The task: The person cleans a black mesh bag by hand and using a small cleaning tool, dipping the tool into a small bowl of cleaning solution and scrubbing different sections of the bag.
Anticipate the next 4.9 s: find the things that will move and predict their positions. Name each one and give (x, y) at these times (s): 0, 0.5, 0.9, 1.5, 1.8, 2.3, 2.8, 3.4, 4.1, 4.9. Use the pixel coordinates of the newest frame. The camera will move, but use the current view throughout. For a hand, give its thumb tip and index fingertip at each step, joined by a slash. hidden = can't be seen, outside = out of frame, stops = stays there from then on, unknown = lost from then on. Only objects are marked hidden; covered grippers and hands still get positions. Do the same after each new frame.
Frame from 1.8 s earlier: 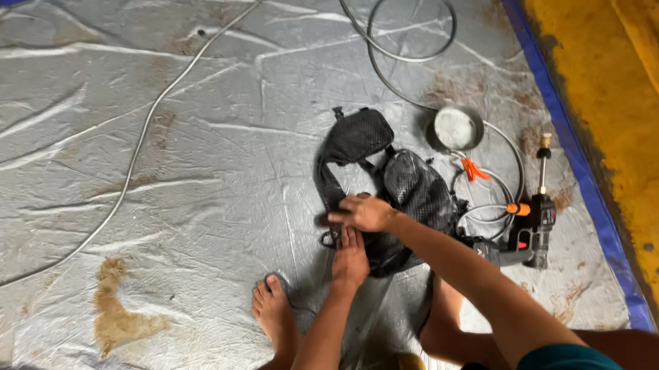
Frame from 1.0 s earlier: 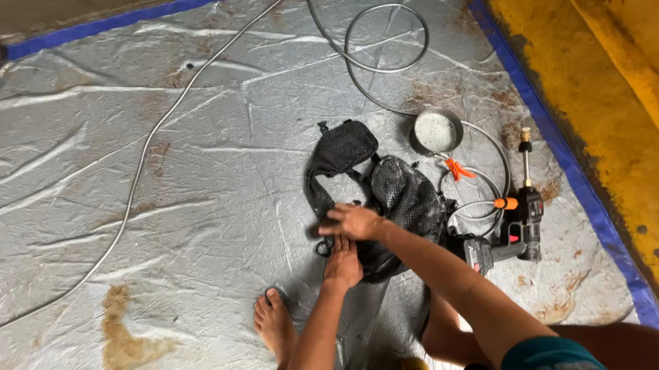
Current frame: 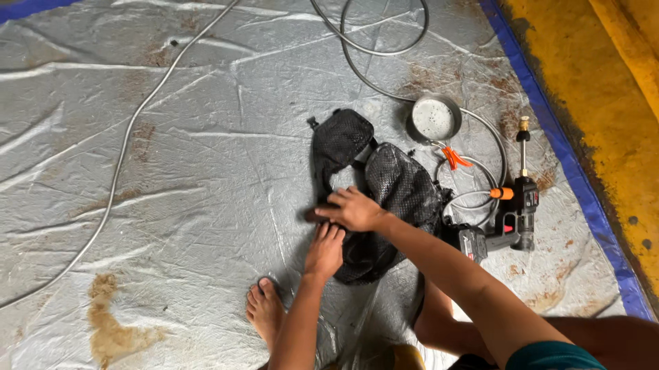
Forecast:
black mesh backpack: (376, 197) (373, 204) (370, 204) (369, 206) (371, 214) (370, 216) (368, 215) (368, 216) (364, 212) (361, 222)
small dark scrub brush: (319, 215) (332, 182) (318, 231) (319, 209) (317, 192) (321, 181) (337, 170) (329, 185) (425, 122) (319, 184)
left hand: (341, 245)/(341, 235) (341, 253)/(341, 240) (350, 267)/(340, 247) (356, 257)/(338, 248) (335, 239)/(328, 219) (340, 244)/(329, 221) (341, 244)/(329, 221) (344, 246)/(329, 224) (334, 189)/(325, 164) (325, 228)/(318, 203)
right hand: (328, 218)/(317, 211) (339, 197)/(329, 179) (330, 233)/(315, 233) (329, 215)/(312, 209) (332, 203)/(319, 194) (333, 193)/(315, 182) (341, 188)/(333, 169) (338, 196)/(323, 186) (420, 134)/(427, 122) (328, 192)/(317, 186)

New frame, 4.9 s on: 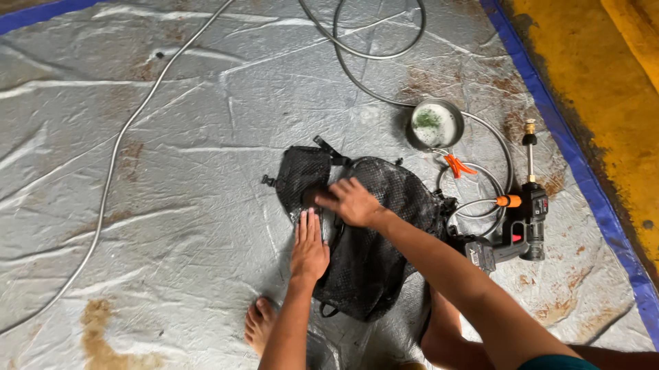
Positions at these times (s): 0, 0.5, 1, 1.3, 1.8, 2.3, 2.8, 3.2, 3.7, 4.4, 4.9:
small dark scrub brush: (317, 197) (304, 207) (286, 220) (284, 218) (278, 182) (297, 159) (306, 144) (304, 171) (318, 177) (323, 151) (322, 144)
right hand: (327, 206)/(315, 200) (320, 212)/(307, 210) (304, 222)/(285, 225) (303, 220)/(285, 224) (292, 193)/(274, 187) (323, 179)/(294, 160) (314, 159)/(305, 140) (326, 182)/(297, 171) (342, 182)/(315, 174) (345, 165)/(317, 150) (335, 160)/(321, 142)

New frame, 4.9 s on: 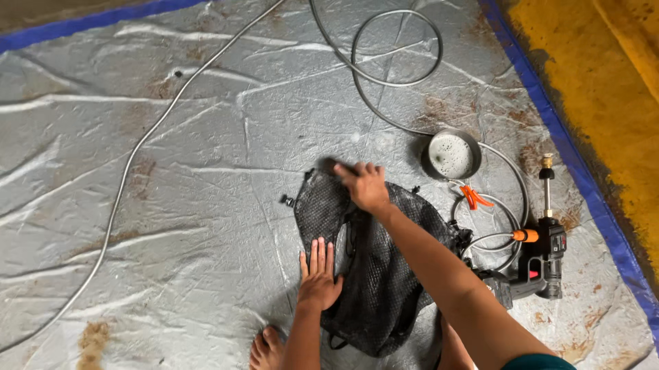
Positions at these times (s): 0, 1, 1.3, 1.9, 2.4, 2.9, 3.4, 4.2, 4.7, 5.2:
small dark scrub brush: (336, 168) (298, 239) (320, 215) (323, 242) (330, 182) (313, 175) (320, 187) (368, 267) (438, 277) (434, 281)
left hand: (342, 275)/(329, 243) (340, 275)/(327, 248) (337, 264)/(328, 244) (325, 257)/(296, 225) (329, 259)/(297, 230) (331, 258)/(298, 230) (330, 259)/(298, 230) (324, 262)/(297, 228) (354, 300)/(335, 270) (334, 276)/(325, 259)
right hand: (348, 184)/(335, 166) (329, 240)/(296, 243) (335, 225)/(320, 217) (335, 248)/(321, 245) (341, 201)/(334, 183) (321, 193)/(311, 175) (327, 205)/(314, 188) (376, 286)/(372, 263) (424, 300)/(445, 263) (366, 314)/(366, 313)

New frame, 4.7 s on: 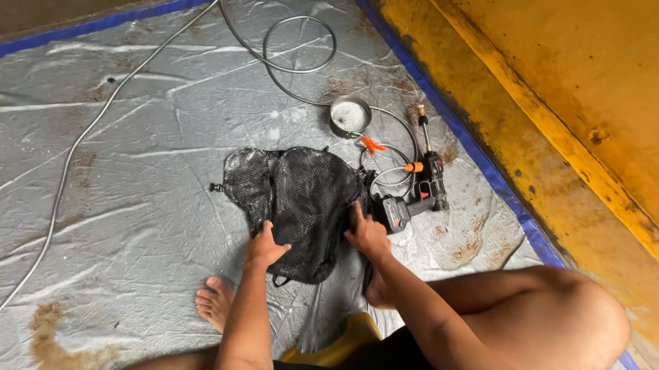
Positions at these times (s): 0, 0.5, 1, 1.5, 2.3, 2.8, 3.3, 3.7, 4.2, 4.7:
black mesh backpack: (301, 211) (296, 199) (295, 188) (276, 188) (266, 165) (270, 158) (278, 155) (280, 155) (280, 157) (288, 149)
left hand: (290, 246)/(272, 226) (266, 223)/(258, 213) (297, 195)/(281, 186) (238, 164)/(242, 158) (262, 139)/(254, 141) (261, 130)/(271, 132) (267, 139)/(270, 131) (264, 130)/(271, 125) (261, 131)/(273, 113) (269, 125)/(271, 128)
right hand: (347, 235)/(358, 202) (299, 252)/(300, 254) (295, 159)/(291, 156) (285, 144)/(279, 133) (286, 123)/(280, 129) (286, 135)/(281, 131) (288, 120)/(283, 117) (304, 107)/(306, 109) (275, 124)/(272, 121) (275, 114)/(284, 104)

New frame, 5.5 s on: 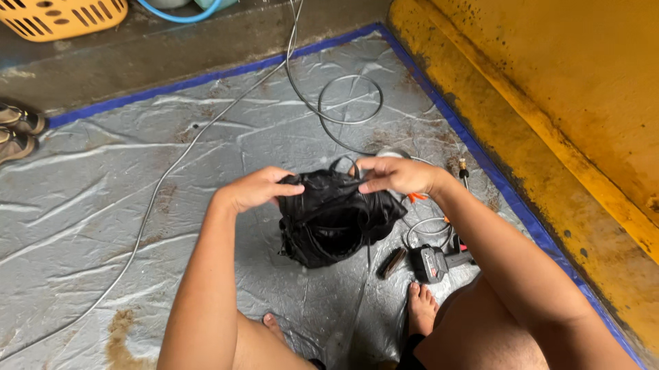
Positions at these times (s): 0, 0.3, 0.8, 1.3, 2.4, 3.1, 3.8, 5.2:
black mesh backpack: (332, 218) (325, 237) (321, 235) (319, 219) (323, 219) (318, 221) (316, 220) (286, 209)
left hand: (304, 190)/(311, 192) (297, 181)/(300, 181) (302, 188)/(296, 187) (291, 201)/(283, 193) (285, 217)/(280, 201) (275, 221)/(255, 203) (250, 220)/(242, 221) (277, 239)/(273, 211)
right hand: (357, 186)/(340, 176) (343, 176)/(334, 170) (335, 177)/(331, 173) (338, 184)/(339, 177) (330, 260)/(323, 226) (324, 271)/(322, 244) (328, 270)/(324, 246) (341, 246)/(335, 223)

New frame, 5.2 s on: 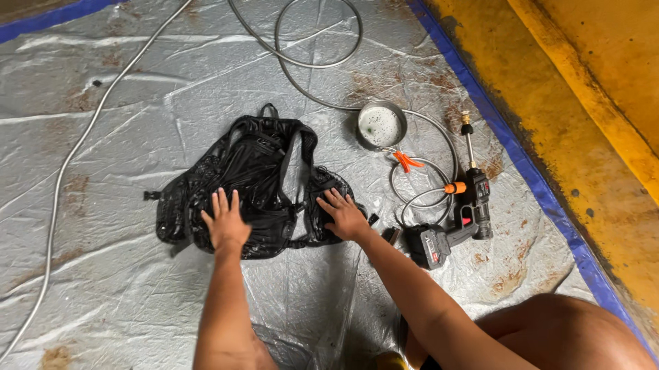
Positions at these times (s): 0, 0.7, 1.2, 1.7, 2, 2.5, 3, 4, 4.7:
left hand: (246, 226)/(235, 191) (314, 247)/(312, 227) (336, 244)/(328, 218) (331, 249)/(331, 226) (336, 230)/(331, 221) (332, 218)/(337, 188) (334, 217)/(339, 193) stops
right hand: (325, 226)/(315, 199) (348, 254)/(341, 234) (345, 260)/(336, 244) (341, 242)/(338, 230) (335, 220)/(340, 216) (342, 196)/(342, 190) (339, 195)/(344, 194) (341, 200)/(337, 193) (339, 223)/(341, 223)

